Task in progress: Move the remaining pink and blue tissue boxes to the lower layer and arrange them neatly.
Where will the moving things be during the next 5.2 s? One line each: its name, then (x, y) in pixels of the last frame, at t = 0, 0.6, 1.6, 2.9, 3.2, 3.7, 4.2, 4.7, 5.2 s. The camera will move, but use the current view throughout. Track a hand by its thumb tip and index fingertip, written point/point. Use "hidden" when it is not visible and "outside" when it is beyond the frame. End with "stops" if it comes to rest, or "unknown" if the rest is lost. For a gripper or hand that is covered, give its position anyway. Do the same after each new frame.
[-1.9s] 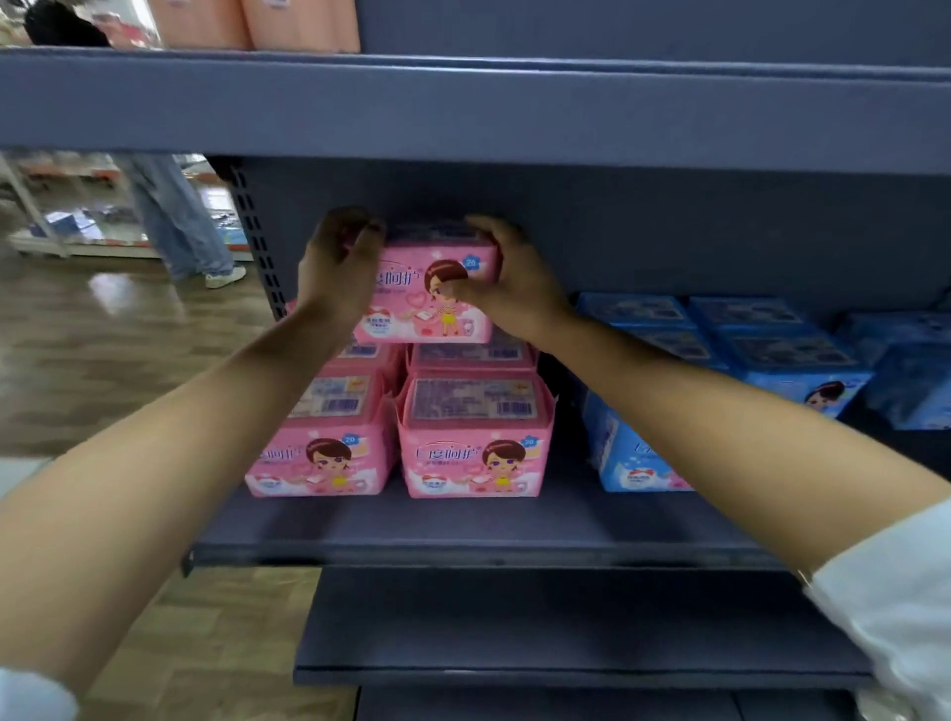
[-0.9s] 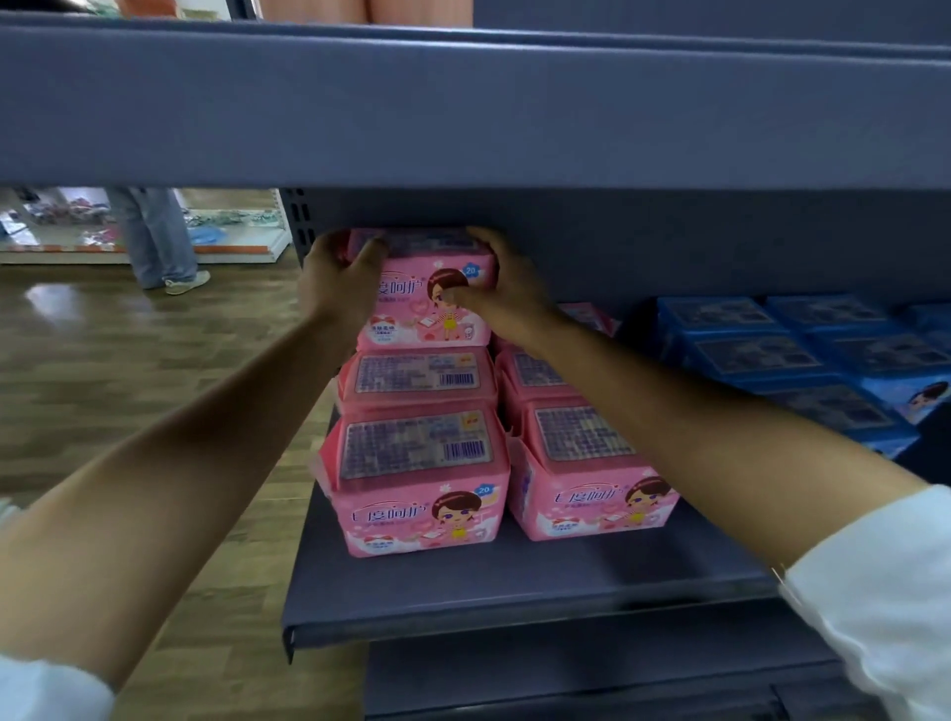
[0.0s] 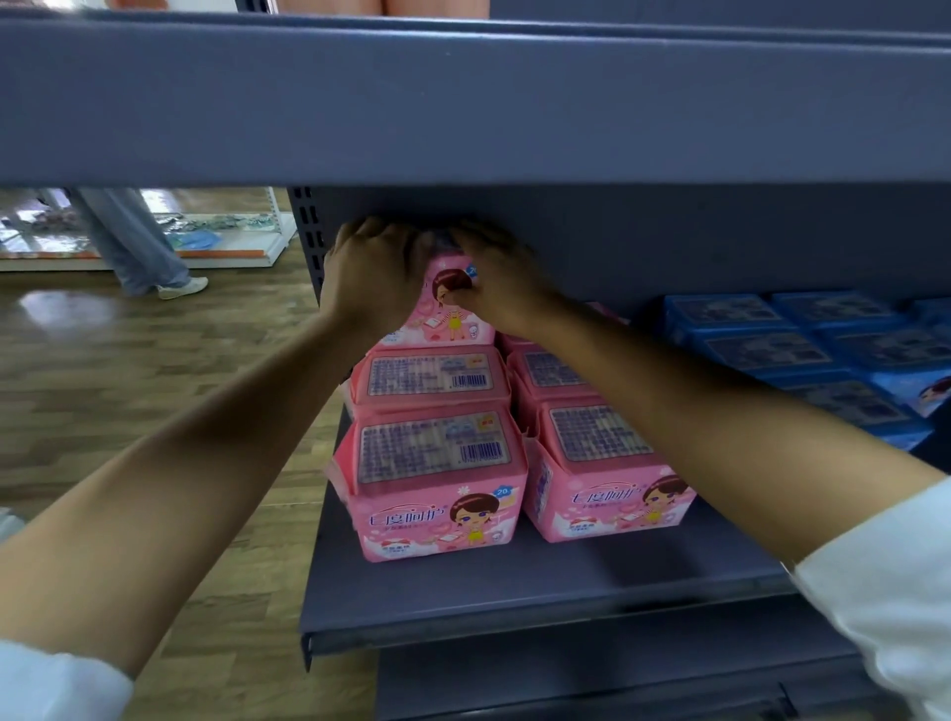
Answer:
pink tissue pack: (431, 291) (430, 291) (389, 290) stops
left hand: (425, 233)/(413, 249) (444, 285)/(412, 225) (783, 347)/(780, 300) outside outside outside outside outside outside
right hand: (439, 289)/(451, 223) (433, 285)/(448, 222) (810, 340)/(806, 308) outside outside outside outside outside outside

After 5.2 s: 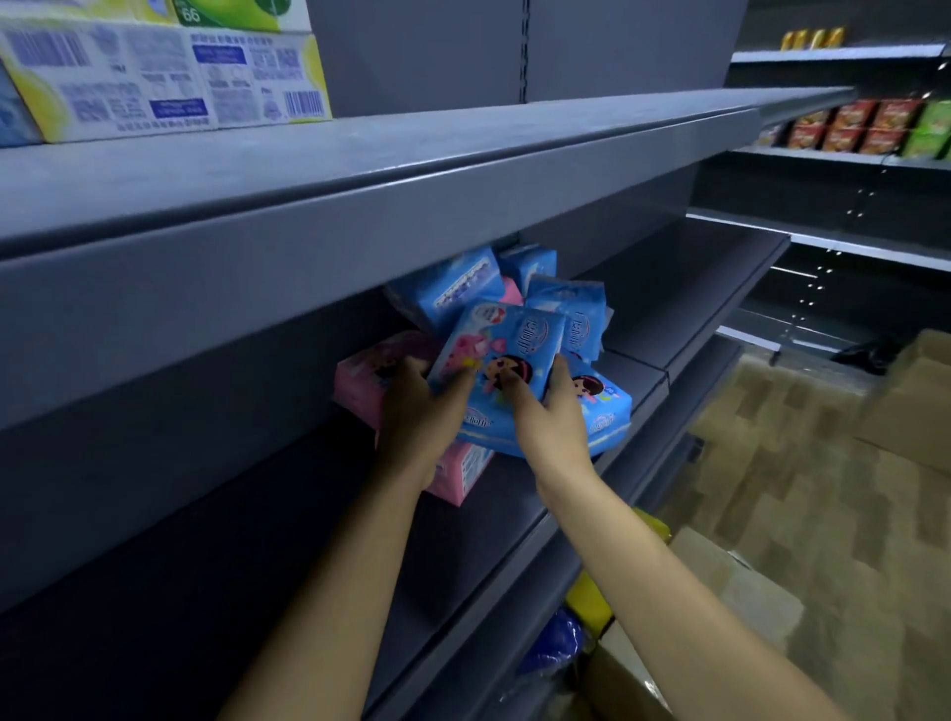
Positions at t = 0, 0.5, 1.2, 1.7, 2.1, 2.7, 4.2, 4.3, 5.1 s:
blue tissue pack: (496, 372) (441, 413) (283, 551) outside hidden hidden hidden hidden hidden
left hand: (470, 364)/(448, 374) (423, 429)/(409, 423) (37, 625)/(102, 554) unknown
right hand: (502, 370)/(512, 353) (435, 441)/(489, 376) (345, 568)/(277, 573) outside unknown

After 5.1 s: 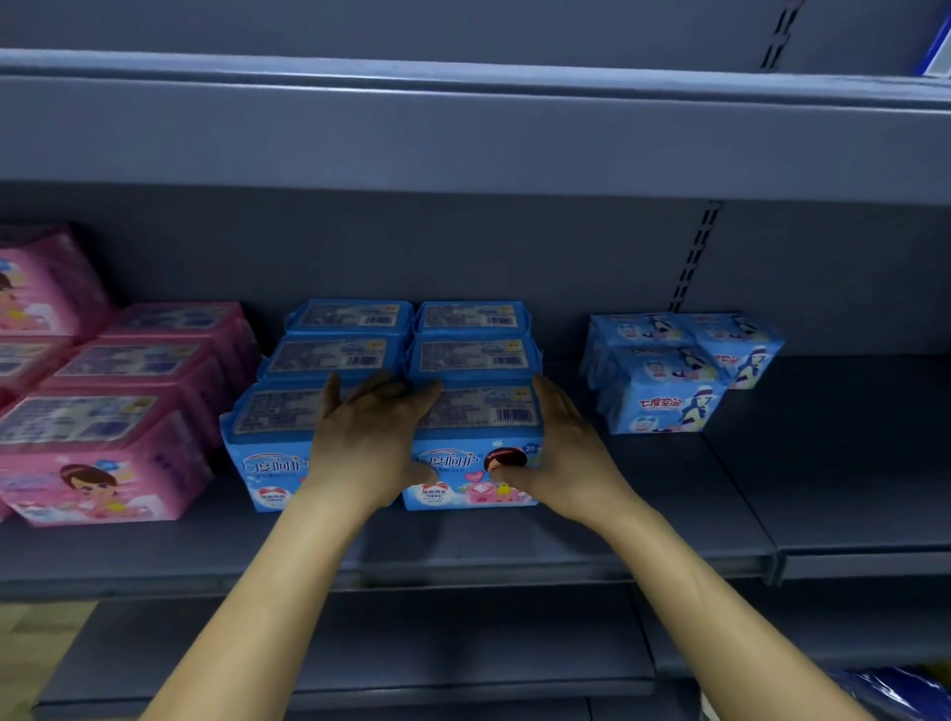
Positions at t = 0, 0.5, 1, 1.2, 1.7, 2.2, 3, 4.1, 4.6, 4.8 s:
blue tissue pack: (471, 443) (466, 445) (470, 438) (473, 434) (433, 425) stops
left hand: (439, 462)/(441, 361) (455, 468)/(463, 354) (451, 467)/(461, 356) (451, 464)/(461, 354) (581, 473)/(587, 374) (882, 510)/(911, 416) outside outside outside outside
right hand: (487, 459)/(521, 369) (484, 463)/(486, 360) (479, 457)/(485, 357) (479, 459)/(488, 356) (572, 482)/(611, 383) (880, 523)/(917, 433) outside outside outside outside

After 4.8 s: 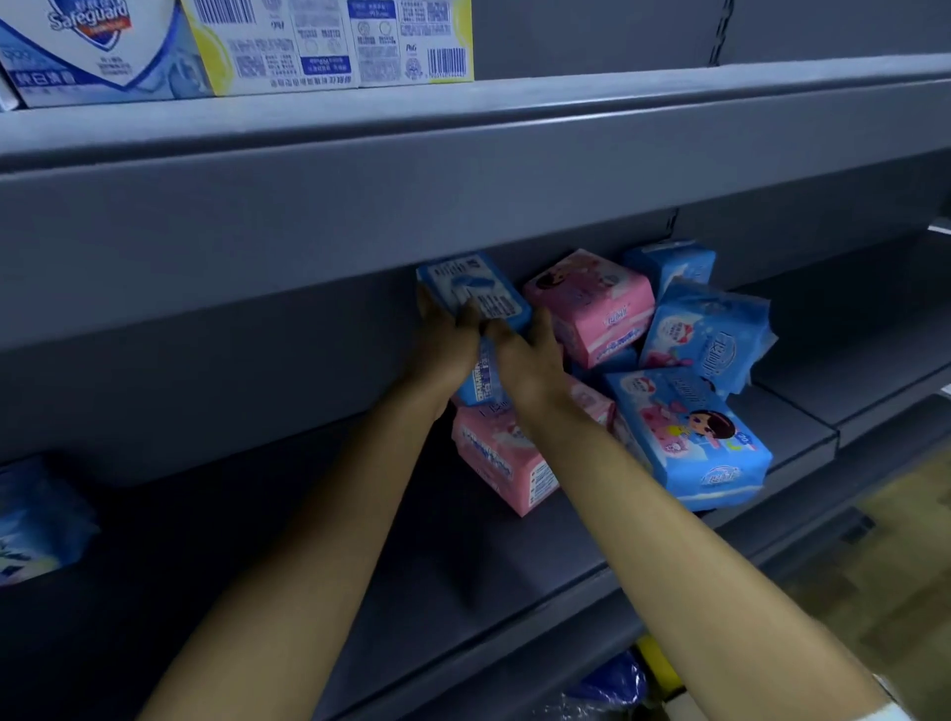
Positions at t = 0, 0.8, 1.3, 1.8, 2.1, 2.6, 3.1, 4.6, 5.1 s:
blue tissue pack: (475, 320) (514, 361) (440, 384) (294, 467) (152, 557) outside outside hidden outside
left hand: (465, 304)/(431, 276) (475, 355)/(476, 344) (442, 412)/(334, 380) (311, 539)/(170, 441) (154, 652)/outside outside unknown
right hand: (488, 325)/(502, 313) (532, 413)/(545, 347) (520, 404)/(460, 380) (350, 517)/(368, 419) (220, 611)/(217, 518) outside outside outside outside

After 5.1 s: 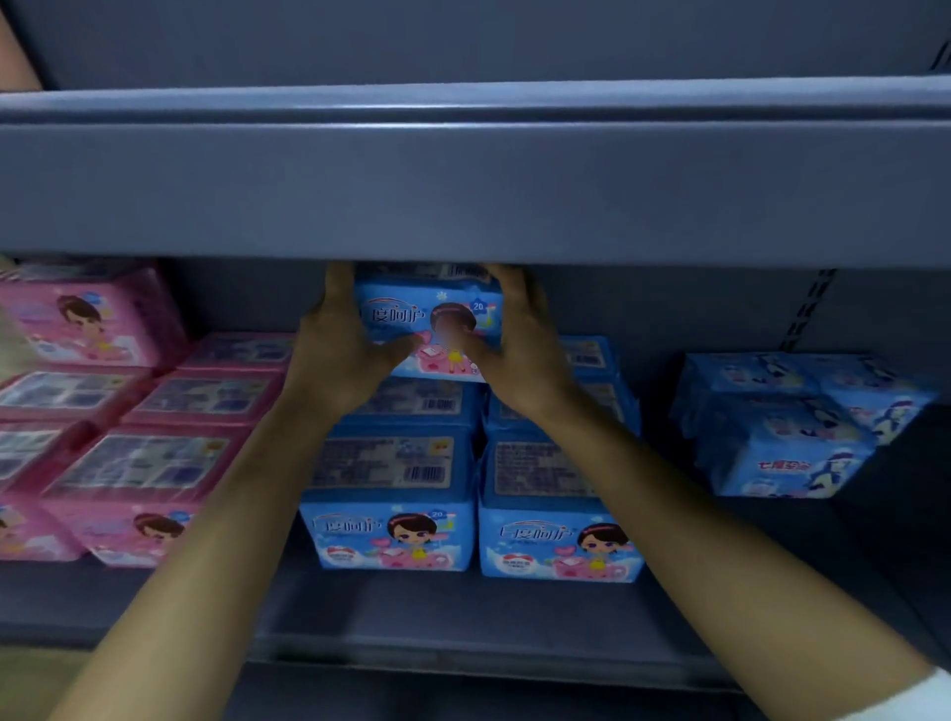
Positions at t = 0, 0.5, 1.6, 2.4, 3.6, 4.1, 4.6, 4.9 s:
blue tissue pack: (431, 318) (399, 312) (395, 309) (404, 316) (427, 314) hidden hidden hidden
left hand: (423, 333)/(371, 262) (400, 327)/(344, 259) (403, 323)/(368, 251) (398, 336)/(395, 257) (722, 375)/(741, 304) outside outside outside
right hand: (452, 333)/(481, 256) (432, 324)/(472, 257) (429, 319)/(434, 265) (451, 328)/(433, 256) (718, 393)/(720, 332) outside outside outside

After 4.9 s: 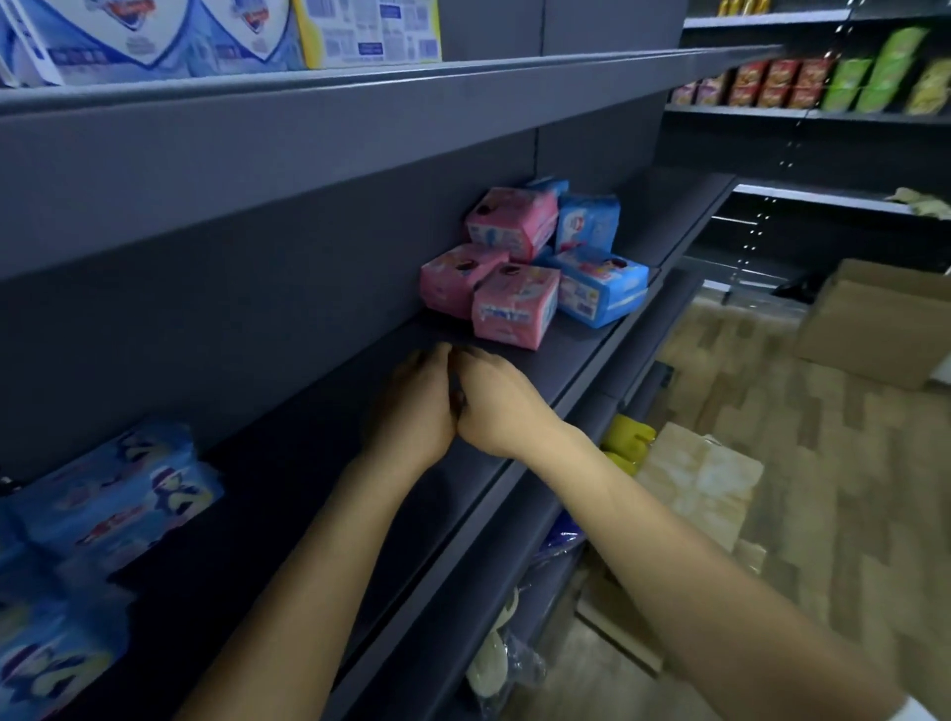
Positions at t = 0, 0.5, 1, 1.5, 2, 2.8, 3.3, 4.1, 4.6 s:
pink tissue pack: (516, 303) (516, 303) (514, 305) (511, 316) (503, 325) (463, 337) (423, 376) (236, 595) outside
left hand: (450, 382)/(452, 357) (479, 333)/(456, 288) (522, 293)/(493, 300) (499, 290)/(471, 306) (499, 291)/(484, 306) (470, 354)/(449, 301) (426, 349)/(408, 328) (186, 589)/(127, 587) outside
right hand: (461, 402)/(450, 386) (474, 341)/(454, 307) (545, 274)/(540, 239) (535, 260)/(535, 248) (505, 268)/(515, 272) (505, 321)/(480, 274) (452, 339)/(423, 303) (244, 560)/(189, 512) outside

